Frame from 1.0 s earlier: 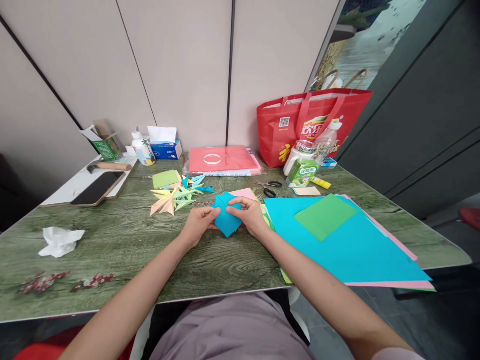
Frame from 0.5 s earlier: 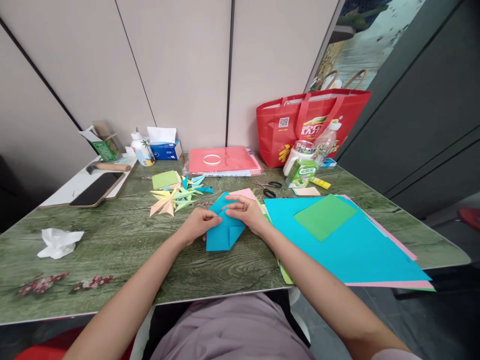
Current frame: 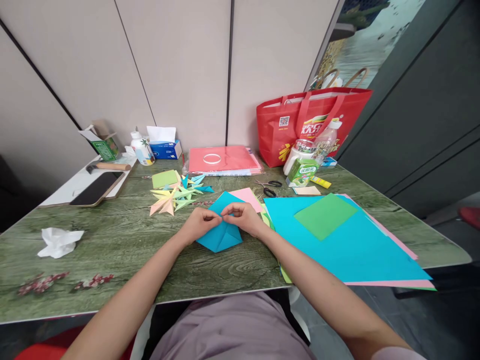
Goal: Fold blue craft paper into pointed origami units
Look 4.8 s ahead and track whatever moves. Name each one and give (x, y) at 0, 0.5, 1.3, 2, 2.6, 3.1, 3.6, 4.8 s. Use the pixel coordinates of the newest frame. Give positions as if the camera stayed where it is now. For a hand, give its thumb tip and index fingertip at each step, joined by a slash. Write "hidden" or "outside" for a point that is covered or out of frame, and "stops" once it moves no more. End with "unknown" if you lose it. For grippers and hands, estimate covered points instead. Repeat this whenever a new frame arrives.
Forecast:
folded blue origami paper: (221, 226) (220, 224) (222, 224) (229, 217) (219, 204) stops
left hand: (222, 220)/(221, 228) (219, 218)/(218, 224) (219, 218)/(220, 225) (220, 208)/(222, 213) (213, 204)/(205, 187) (218, 207)/(221, 198) (221, 211)/(218, 193) (220, 212)/(218, 198)
right hand: (223, 218)/(222, 215) (227, 207)/(224, 206) (223, 218)/(222, 210) (229, 207)/(232, 199) (227, 216)/(223, 208) (227, 207)/(230, 207) (226, 208)/(231, 207) (224, 214)/(228, 208)

